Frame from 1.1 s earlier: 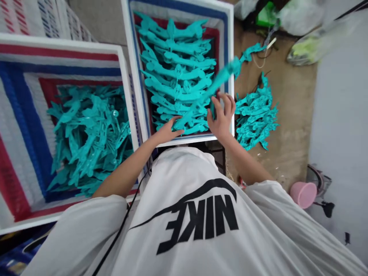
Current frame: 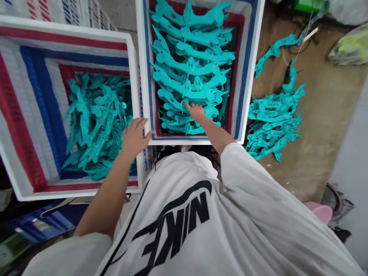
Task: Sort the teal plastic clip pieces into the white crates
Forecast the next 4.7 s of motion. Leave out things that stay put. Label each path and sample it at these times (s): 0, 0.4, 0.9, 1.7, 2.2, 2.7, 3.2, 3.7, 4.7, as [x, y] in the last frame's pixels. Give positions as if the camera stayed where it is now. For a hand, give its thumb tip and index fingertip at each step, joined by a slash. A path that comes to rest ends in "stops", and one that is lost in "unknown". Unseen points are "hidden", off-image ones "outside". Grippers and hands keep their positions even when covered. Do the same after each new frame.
teal plastic half shell: [187, 106] [191, 118] [177, 97] [68, 136] hidden hidden hidden hidden hidden
teal plastic half shell: [187, 108] [192, 119] [212, 89] [277, 88] hidden hidden hidden hidden hidden
teal plastic half shell: hidden hidden hidden [192, 82] [187, 111] [155, 44] [131, 30] [79, 126] hidden
teal plastic half shell: hidden hidden hidden [193, 84] [189, 111] [159, 43] [187, 32] hidden hidden
left hand: [150, 131]/[146, 117] [180, 131]/[183, 116] [187, 122]/[186, 113] [131, 149]/[121, 133] unknown
right hand: [191, 114]/[185, 103] [215, 118]/[205, 104] [220, 126]/[216, 117] [160, 85]/[165, 76] [181, 149]/[170, 131] [198, 141]/[200, 137] [191, 125]/[195, 129] unknown

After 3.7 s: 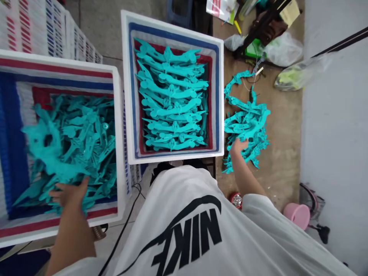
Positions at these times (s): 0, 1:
left hand: [90, 173]/[65, 177] [204, 156]/[198, 132]

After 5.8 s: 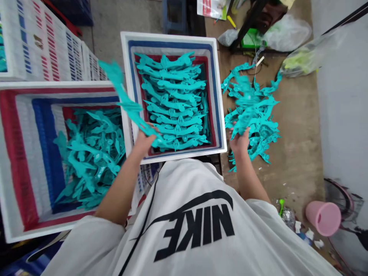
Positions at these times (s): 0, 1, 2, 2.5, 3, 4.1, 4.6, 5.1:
teal plastic half shell: [129, 105] [82, 155] hidden hidden hidden hidden hidden hidden
teal plastic half shell: hidden [179, 137] [171, 106] [142, 98] [101, 134] hidden hidden hidden
teal plastic half shell: hidden [182, 138] [172, 105] [271, 98] [250, 110] hidden hidden hidden
teal plastic half shell: hidden hidden hidden hidden hidden [179, 116] [119, 94] [92, 144]
teal plastic half shell: hidden hidden hidden hidden hidden [182, 117] [259, 112] [250, 116]
left hand: [159, 134]/[152, 126] [176, 151]/[175, 150] [185, 125]/[179, 122] [162, 125]/[151, 112] [115, 151]/[110, 148] [191, 140]/[188, 128] [142, 127]/[133, 112] unknown
right hand: [249, 124]/[232, 122] [188, 134]/[193, 133] [178, 139]/[178, 124] [264, 120]/[258, 121] [226, 127]/[229, 121] [187, 149]/[183, 131] [266, 130]/[252, 124] [226, 130]/[226, 124]

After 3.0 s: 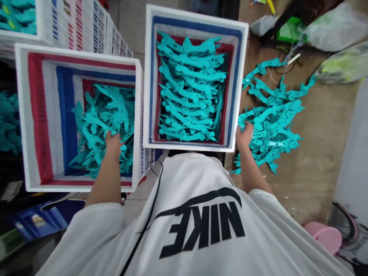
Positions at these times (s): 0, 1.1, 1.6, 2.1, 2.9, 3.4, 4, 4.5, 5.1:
teal plastic half shell: hidden [192, 106] [136, 72] [104, 119] hidden hidden hidden hidden hidden
teal plastic half shell: hidden [196, 106] [282, 116] [268, 120] hidden hidden hidden hidden hidden
teal plastic half shell: hidden hidden hidden hidden [176, 121] [168, 95] hidden hidden hidden
teal plastic half shell: hidden hidden hidden hidden [177, 116] [245, 87] [307, 100] stops
teal plastic half shell: hidden hidden hidden hidden hidden hidden [187, 130] [190, 130] [191, 114]
teal plastic half shell: hidden hidden hidden hidden hidden hidden [187, 132] [190, 132] [193, 114]
left hand: [124, 129]/[120, 126] [201, 133]/[200, 119] [153, 110]/[148, 93] unknown
right hand: [238, 127]/[243, 122] [194, 141]/[194, 122] [285, 138]/[269, 129] [238, 130]/[239, 124] [199, 123]/[195, 124] [254, 120]/[239, 117] [203, 135]/[204, 128] [208, 141]/[209, 130] [206, 137]/[203, 131]

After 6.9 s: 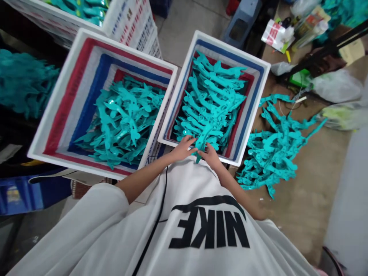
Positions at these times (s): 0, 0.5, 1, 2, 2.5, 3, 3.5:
teal plastic half shell: [207, 126] [121, 114] hidden hidden hidden hidden hidden
teal plastic half shell: [209, 128] [271, 141] hidden hidden hidden hidden hidden
teal plastic half shell: hidden hidden [196, 137] [195, 102] [150, 99] hidden hidden
teal plastic half shell: hidden hidden [196, 139] [198, 103] [275, 110] hidden hidden
teal plastic clip piece: hidden hidden hidden hidden hidden [195, 137] [196, 128]
left hand: [197, 149]/[199, 140] [139, 132]/[131, 127] [129, 152]/[130, 152] [207, 145]/[207, 122] [160, 118]/[162, 108] [157, 148]/[151, 141] [156, 151]/[157, 153]
right hand: [196, 150]/[199, 143] [252, 149]/[265, 144] [201, 148]/[204, 142] [196, 139]/[197, 119] [275, 143]/[260, 125] [207, 138]/[209, 136] [202, 129]/[204, 130]

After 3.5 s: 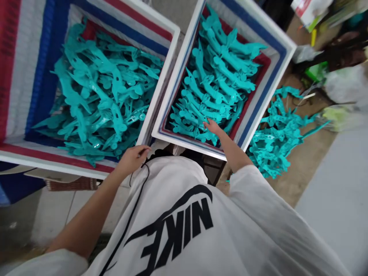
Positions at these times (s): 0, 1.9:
left hand: [150, 152]/[151, 153] [113, 161]/[113, 158]
right hand: [202, 123]/[203, 124] [197, 141]/[196, 131]

